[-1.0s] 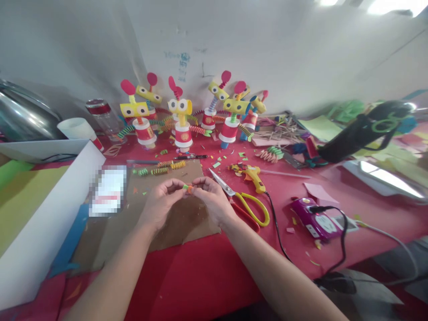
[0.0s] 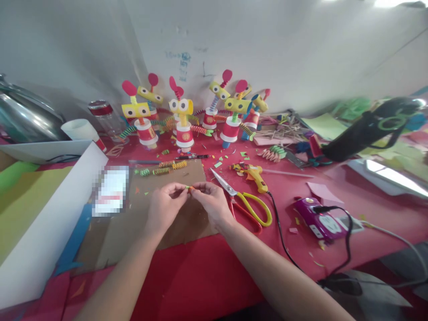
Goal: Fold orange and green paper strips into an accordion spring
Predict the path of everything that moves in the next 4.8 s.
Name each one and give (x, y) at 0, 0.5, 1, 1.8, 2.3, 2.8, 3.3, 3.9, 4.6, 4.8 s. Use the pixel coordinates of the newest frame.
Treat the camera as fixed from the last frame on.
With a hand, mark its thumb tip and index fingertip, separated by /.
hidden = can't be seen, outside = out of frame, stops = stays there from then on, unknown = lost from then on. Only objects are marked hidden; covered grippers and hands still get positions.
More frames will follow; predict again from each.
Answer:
left hand: (188, 191)/(189, 190) (187, 196)/(193, 184) (189, 189)/(190, 182) (186, 187)/(185, 183) (184, 187)/(187, 186) (187, 193)/(189, 179) (185, 191)/(182, 182) (184, 190)/(182, 182) (186, 190)/(182, 186) (186, 191)/(183, 188)
right hand: (190, 190)/(192, 187) (190, 187)/(193, 183) (192, 187)/(195, 182) (190, 188)/(192, 182) (189, 189)/(190, 182) (187, 192)/(191, 183) (188, 192)/(185, 185) (191, 192)/(184, 185) (184, 202)/(180, 179) (185, 199)/(178, 185)

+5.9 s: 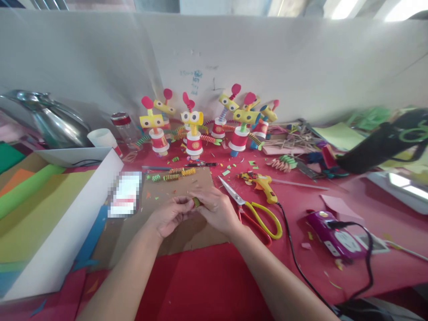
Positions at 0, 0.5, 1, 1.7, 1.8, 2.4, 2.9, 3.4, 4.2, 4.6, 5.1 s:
orange and green paper spring: (196, 202) (204, 195) (206, 192) (201, 193) (198, 195) (193, 189) (190, 188) (172, 184) stops
left hand: (196, 201)/(194, 201) (186, 189)/(189, 182) (190, 195)/(187, 190) (185, 189)/(186, 192) (191, 192)/(191, 185) (191, 194)/(187, 184) (190, 192)/(188, 184) (171, 187)/(169, 183) (166, 187)/(169, 180) (156, 189)/(157, 185) (161, 187)/(158, 179)
right hand: (197, 205)/(188, 193) (202, 195)/(199, 193) (205, 194)/(201, 193) (201, 196)/(195, 187) (201, 199)/(192, 187) (200, 195)/(199, 183) (208, 184)/(204, 185) (202, 192)/(198, 196) (198, 199)/(192, 203) stops

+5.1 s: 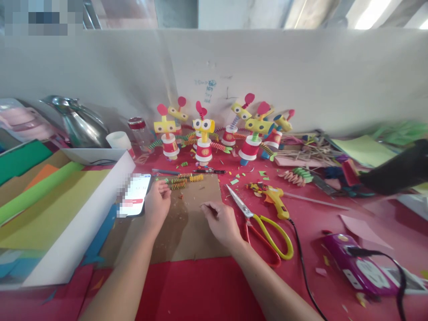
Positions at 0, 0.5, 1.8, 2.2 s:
left hand: (169, 191)/(167, 182) (172, 196)/(172, 176) (167, 219)/(172, 216) (143, 274)/(147, 253)
right hand: (205, 207)/(199, 209) (204, 207)/(198, 211) (208, 210)/(198, 206) (201, 215)/(198, 220)

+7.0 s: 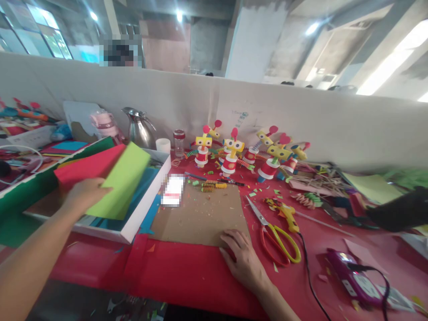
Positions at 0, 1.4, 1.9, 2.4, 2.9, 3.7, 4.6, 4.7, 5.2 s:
light green paper sheet: (122, 181) (209, 236) (211, 232) (209, 229) (209, 229) (211, 231) (211, 234) (210, 233) (204, 237)
left hand: (115, 186)/(107, 189) (204, 250)/(206, 250) (202, 226)/(196, 229) (202, 224)/(198, 226) (203, 226)/(201, 226) (202, 247)/(198, 227) (197, 242)/(190, 231) (203, 235)/(201, 228) (208, 237)/(205, 233)
right hand: (225, 248)/(220, 238) (245, 253)/(244, 257) (239, 233)/(241, 234) (240, 232)/(241, 230) (241, 232)/(236, 228) (212, 261)/(211, 238) (234, 266)/(241, 241) (235, 266)/(242, 241) (251, 253)/(256, 230)

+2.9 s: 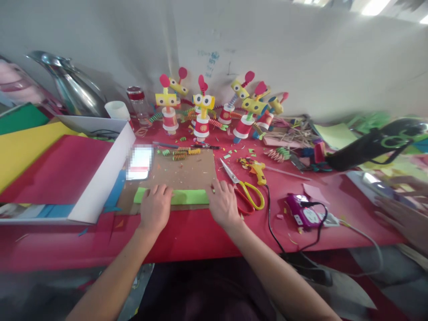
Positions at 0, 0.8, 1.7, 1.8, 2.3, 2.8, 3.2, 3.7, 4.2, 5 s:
light green paper sheet: (179, 196) (181, 198) (181, 201) (180, 199) (175, 204) (175, 207) (177, 216) (176, 213) (170, 193) (169, 197)
left hand: (172, 194)/(171, 195) (172, 214)/(168, 197) (166, 210)/(160, 201) (172, 203)/(171, 196) (179, 203)/(176, 201) (186, 197)/(184, 190) (194, 199)/(192, 196) (191, 200)/(192, 198) (177, 191)/(192, 183) (159, 217)/(151, 198)
right hand: (211, 194)/(207, 191) (182, 224)/(182, 204) (204, 223)/(212, 201) (205, 223)/(212, 201) (218, 210)/(223, 190) (201, 182)/(200, 182) (200, 186)/(202, 188) (208, 179)/(212, 185) (211, 191)/(208, 180) (211, 192)/(205, 187)

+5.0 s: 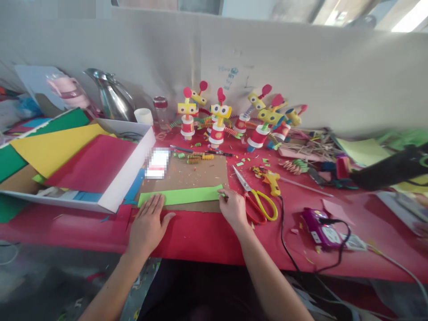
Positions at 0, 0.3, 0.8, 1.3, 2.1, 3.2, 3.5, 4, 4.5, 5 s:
light green paper sheet: (182, 196) (184, 192) (191, 207) (194, 189) (177, 166) (164, 149) (164, 149) (168, 148) (174, 150) (170, 149)
scissors with red and yellow handles: (250, 192) (250, 192) (250, 192) (250, 192) (250, 192) (205, 186) stops
left hand: (171, 214)/(166, 196) (168, 207)/(163, 193) (194, 211)/(195, 206) (201, 179)/(196, 178) (196, 180)/(191, 177) (172, 154)/(166, 148) (173, 154)/(167, 148) (176, 156)/(171, 146) (183, 159)/(166, 143) (180, 158)/(159, 143)
right hand: (222, 196)/(216, 191) (224, 192)/(222, 180) (235, 178)/(234, 169) (205, 209)/(210, 218) unknown

